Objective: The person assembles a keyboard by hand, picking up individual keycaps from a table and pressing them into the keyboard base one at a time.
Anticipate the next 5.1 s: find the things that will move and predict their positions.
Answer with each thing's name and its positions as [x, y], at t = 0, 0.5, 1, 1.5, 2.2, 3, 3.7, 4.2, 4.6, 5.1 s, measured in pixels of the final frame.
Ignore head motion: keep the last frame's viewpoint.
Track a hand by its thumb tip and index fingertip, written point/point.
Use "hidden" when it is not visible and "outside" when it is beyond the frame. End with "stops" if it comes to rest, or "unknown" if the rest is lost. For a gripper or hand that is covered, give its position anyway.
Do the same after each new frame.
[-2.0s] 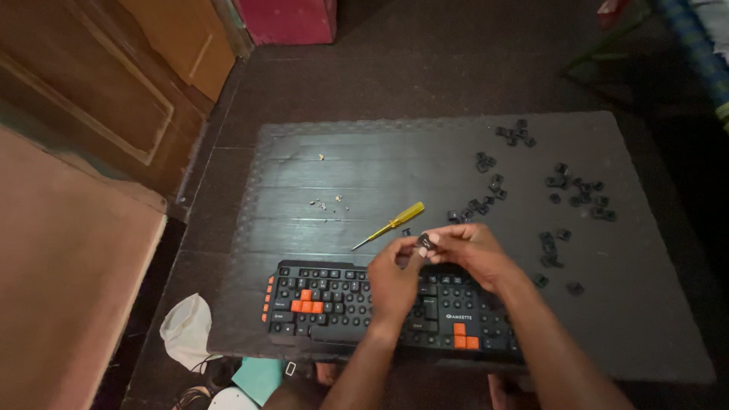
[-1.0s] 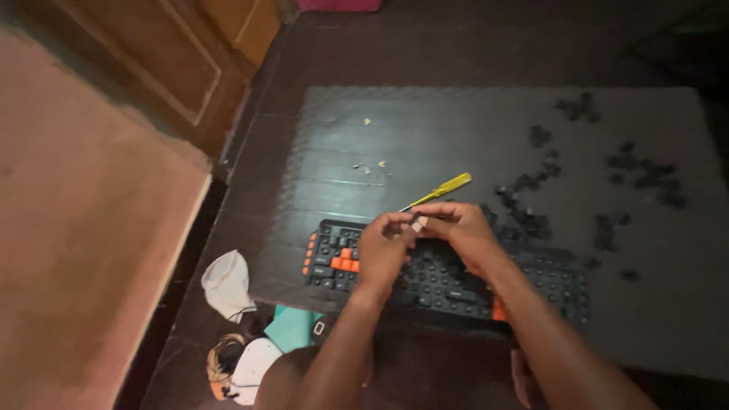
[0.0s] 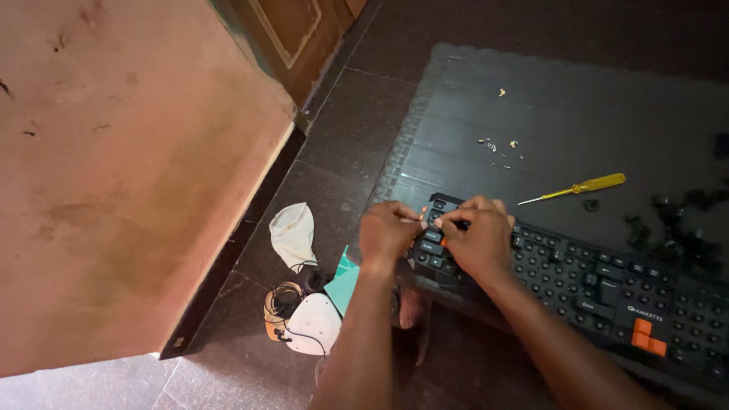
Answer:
black keycap: [432, 222] [431, 223] [433, 221] [437, 219] [446, 207] stops
left hand: [423, 223]/[416, 219] [430, 222]/[419, 221] [429, 217]/[421, 220] [433, 222]/[418, 220] [518, 205]/[510, 202] [615, 252]/[619, 233] [603, 258]/[603, 246] [610, 258]/[604, 239] [607, 249]/[601, 234] [595, 232]/[590, 219]
right hand: [439, 223]/[443, 220] [440, 224]/[442, 220] [439, 224]/[441, 218] [442, 224]/[447, 219] [565, 195]/[570, 190] [647, 227]/[646, 208] [684, 224]/[698, 209] [614, 239]/[647, 210] [622, 228]/[628, 217] [606, 224]/[620, 213]

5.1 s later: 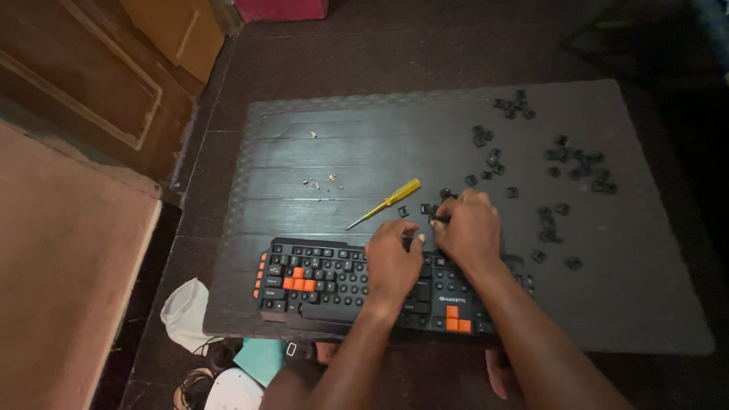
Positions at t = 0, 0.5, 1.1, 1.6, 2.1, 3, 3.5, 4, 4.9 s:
black keycap: [439, 218] [414, 217] [414, 217] [407, 219] [381, 234] [372, 265] [386, 249] [390, 249] [381, 252]
left hand: [421, 237]/[415, 227] [416, 225]/[412, 208] [417, 225]/[414, 204] [403, 218]/[400, 217] [338, 214]/[336, 210] [329, 245]/[300, 227] [353, 250]/[323, 225] [350, 240]/[334, 227] [364, 251]/[325, 222]
right hand: [435, 224]/[441, 212] [421, 220]/[415, 225] [417, 217]/[413, 225] [414, 222]/[408, 212] [388, 238]/[385, 229] [376, 272]/[376, 262] [388, 252]/[391, 246] [392, 248]/[394, 247] [388, 251]/[386, 247]

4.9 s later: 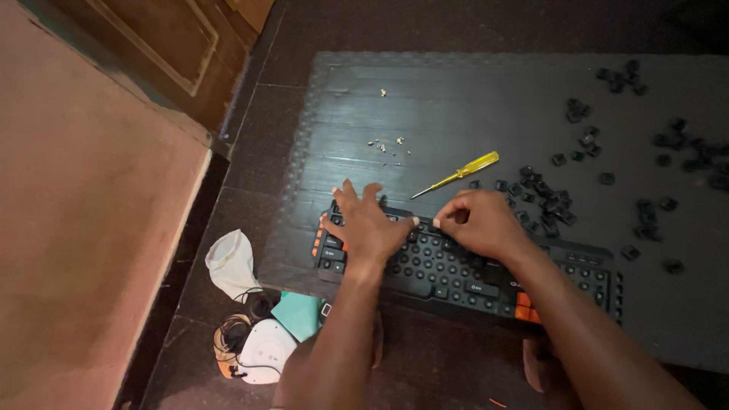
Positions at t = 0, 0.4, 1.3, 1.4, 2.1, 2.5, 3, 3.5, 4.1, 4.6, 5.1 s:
black keycap: hidden hidden hidden hidden hidden hidden hidden hidden [510, 211] [489, 198] [462, 198]
left hand: [415, 221]/[375, 187] [417, 227]/[387, 188] [431, 224]/[412, 201] [431, 224]/[417, 207] [422, 219]/[422, 220] [433, 224]/[421, 215] [450, 218]/[442, 200] [485, 227]/[484, 213] [499, 225]/[500, 213] [486, 200]/[481, 197] [458, 195]/[461, 199]
right hand: [442, 223]/[439, 220] [449, 222]/[448, 217] [447, 227]/[446, 222] [444, 226]/[446, 221] [447, 224]/[445, 220] [459, 209]/[459, 205] [506, 200]/[492, 206] [546, 208]/[556, 202] [513, 219]/[516, 210] [495, 195]/[487, 208] [471, 200]/[467, 208]

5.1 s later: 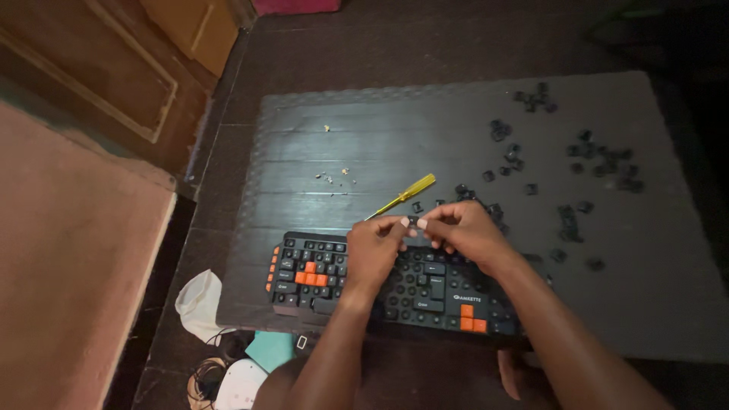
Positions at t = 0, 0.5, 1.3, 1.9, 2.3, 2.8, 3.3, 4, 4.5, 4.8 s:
black keycap: [412, 221] [380, 228] [320, 245] [318, 249] [317, 249] [316, 252] [318, 253] [322, 253] [320, 251] [322, 246]
left hand: [406, 219]/[412, 222] [368, 221]/[368, 220] [303, 257]/[292, 246] [333, 252]/[313, 237] [330, 252]/[311, 238] [329, 253]/[313, 239] [333, 256]/[323, 249] [334, 255]/[329, 250] [333, 251]/[327, 248] [335, 247]/[326, 245]
right hand: [421, 223]/[420, 230] [389, 229]/[387, 224] [338, 241]/[341, 235] [342, 245]/[346, 239] [338, 245]/[342, 239] [335, 248]/[339, 242] [340, 247]/[345, 242] [344, 248]/[342, 243] [340, 247]/[343, 239] [345, 236]/[341, 234]

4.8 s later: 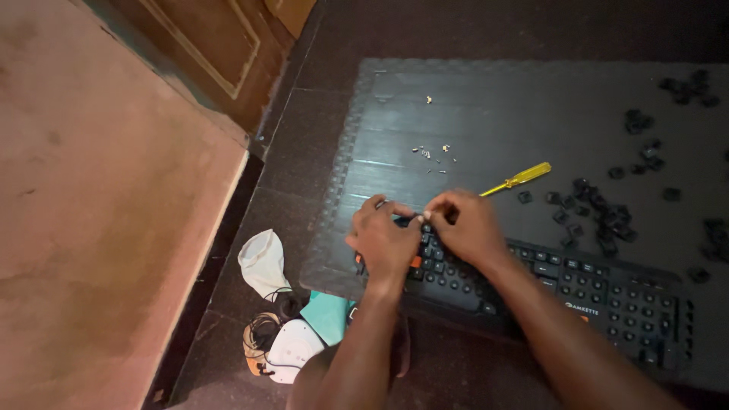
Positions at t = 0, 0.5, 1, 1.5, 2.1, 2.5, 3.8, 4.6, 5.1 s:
black keycap: hidden hidden [553, 208] [541, 212] [506, 212] [477, 213] [473, 240] stops
left hand: [416, 222]/[408, 219] [509, 211]/[513, 207] [556, 220]/[549, 200] [545, 219]/[546, 197] [507, 216]/[503, 204] [470, 214]/[470, 205] [471, 241]/[463, 232] [465, 239]/[460, 234] [466, 236]/[458, 232]
right hand: [431, 213]/[426, 210] [591, 202]/[591, 191] [566, 209]/[569, 203] [547, 213]/[538, 219] [513, 211]/[507, 209] [480, 210]/[478, 218] [480, 243]/[484, 238] [482, 241]/[482, 239] [477, 239]/[488, 237]

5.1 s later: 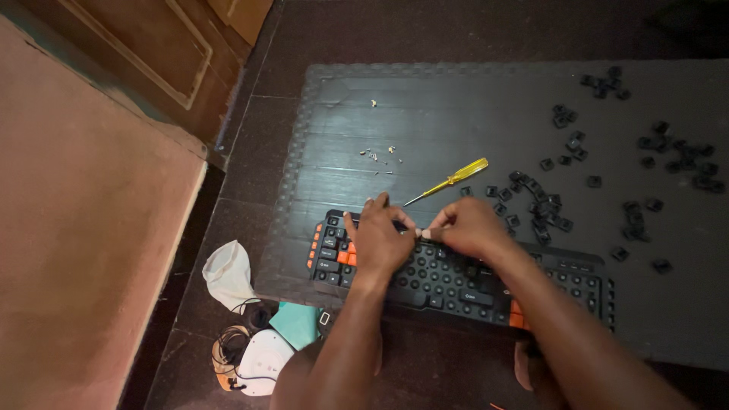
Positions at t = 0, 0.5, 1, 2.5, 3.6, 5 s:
left hand: [417, 235]/[410, 232] [434, 229]/[420, 212] [461, 220]/[453, 207] [464, 219]/[465, 206] [448, 216]/[447, 202] [491, 224]/[483, 213]
right hand: [427, 237]/[438, 234] [443, 229]/[442, 224] [551, 195]/[543, 185] [532, 225]/[540, 212] [542, 213]/[536, 195] [666, 214]/[656, 229]

